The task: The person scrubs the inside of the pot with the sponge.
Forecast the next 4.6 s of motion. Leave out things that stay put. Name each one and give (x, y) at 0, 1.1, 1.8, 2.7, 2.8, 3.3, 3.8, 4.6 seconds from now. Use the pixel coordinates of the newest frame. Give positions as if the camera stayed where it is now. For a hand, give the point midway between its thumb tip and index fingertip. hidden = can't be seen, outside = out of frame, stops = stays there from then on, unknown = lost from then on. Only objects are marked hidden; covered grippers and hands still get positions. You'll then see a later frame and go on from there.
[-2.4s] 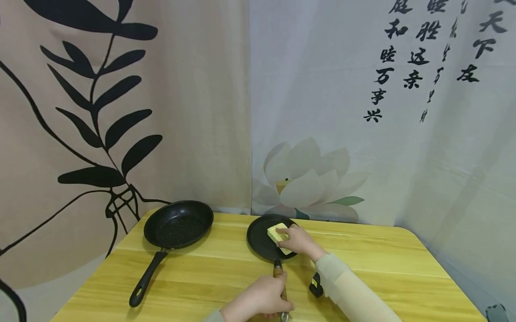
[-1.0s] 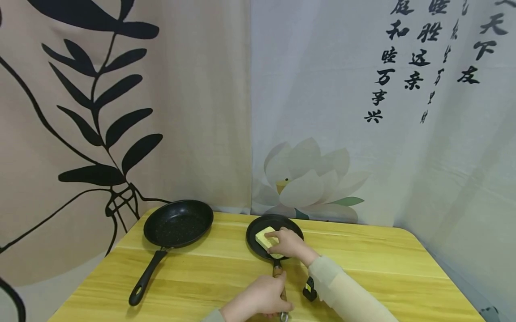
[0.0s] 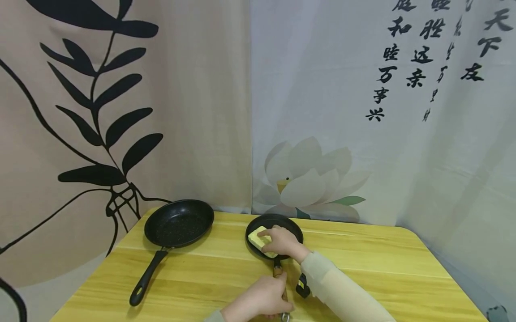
yellow sponge: (262, 241) (262, 234) (265, 229) (279, 228) (281, 229) (282, 233) (280, 239) (268, 243)
right hand: (254, 243) (254, 235) (258, 230) (272, 228) (273, 228) (275, 232) (273, 240) (261, 245)

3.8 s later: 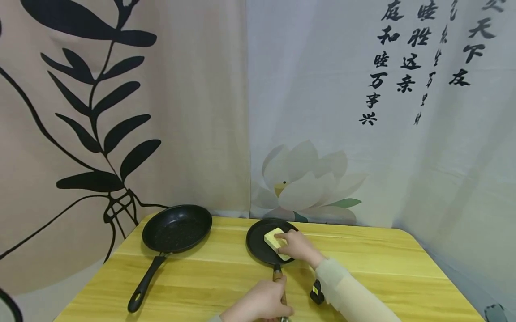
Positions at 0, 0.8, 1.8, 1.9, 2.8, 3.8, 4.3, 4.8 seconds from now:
yellow sponge: (277, 241) (266, 246) (260, 238) (261, 238) (267, 238) (284, 225) (289, 227) (301, 228)
flat black pan with wooden handle: (273, 242) (273, 243) (270, 241) (270, 241) (270, 242) (271, 242) (275, 243) (287, 242)
left hand: (284, 294) (284, 295) (282, 291) (282, 291) (282, 293) (278, 288) (282, 289) (295, 289)
right hand: (270, 243) (258, 248) (252, 239) (254, 237) (262, 239) (282, 221) (285, 224) (298, 224)

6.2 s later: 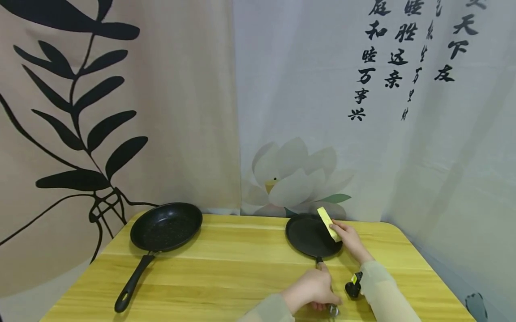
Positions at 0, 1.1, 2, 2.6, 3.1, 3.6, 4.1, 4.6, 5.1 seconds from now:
yellow sponge: (328, 224) (327, 224) (298, 214) (274, 208) (256, 207) (246, 211) (240, 213) (230, 217) (225, 224)
deep black frying pan with black handle: (166, 228) (166, 228) (166, 228) (166, 228) (167, 228) (166, 229) (172, 230) (182, 231) (189, 232)
left hand: (328, 281) (329, 277) (227, 254) (155, 245) (141, 260) (140, 263) (146, 263) (156, 266) (164, 268)
right hand: (326, 221) (324, 220) (294, 210) (269, 205) (253, 205) (243, 209) (238, 210) (229, 214) (221, 223)

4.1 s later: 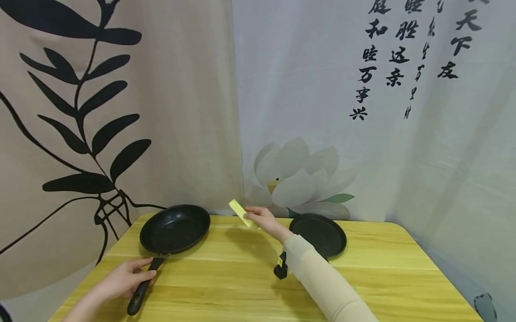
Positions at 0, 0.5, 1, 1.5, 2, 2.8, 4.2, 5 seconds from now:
yellow sponge: (242, 214) (233, 218) (227, 225) (230, 228) (243, 230) (273, 231) (279, 229) (276, 234)
deep black frying pan with black handle: (175, 231) (185, 232) (192, 233) (199, 234) (211, 235) (243, 236) (248, 235) (251, 234)
left hand: (149, 264) (159, 267) (167, 269) (177, 270) (192, 271) (231, 271) (243, 276) (245, 274)
right hand: (240, 211) (231, 215) (223, 224) (227, 229) (240, 232) (271, 232) stops

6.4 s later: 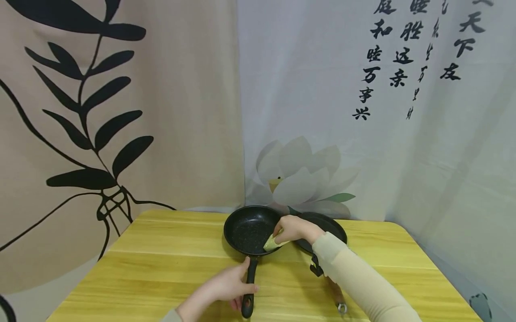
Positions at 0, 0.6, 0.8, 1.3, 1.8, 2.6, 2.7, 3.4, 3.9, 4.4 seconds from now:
yellow sponge: (273, 241) (266, 246) (266, 245) (263, 245) (257, 244) (254, 243) (254, 243) (248, 241) (244, 239) (242, 236)
right hand: (270, 239) (262, 243) (261, 243) (256, 241) (249, 238) (244, 238) (244, 238) (239, 235) (236, 232) (234, 227)

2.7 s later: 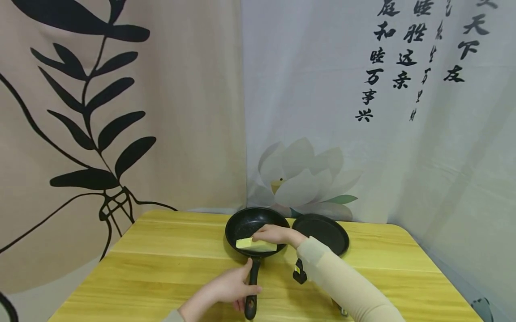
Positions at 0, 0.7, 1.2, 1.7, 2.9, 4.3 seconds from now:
yellow sponge: (256, 244) (250, 242) (246, 240) (244, 237) (242, 234) (250, 219)
right hand: (246, 239) (241, 236) (237, 233) (236, 228) (228, 224) (239, 226)

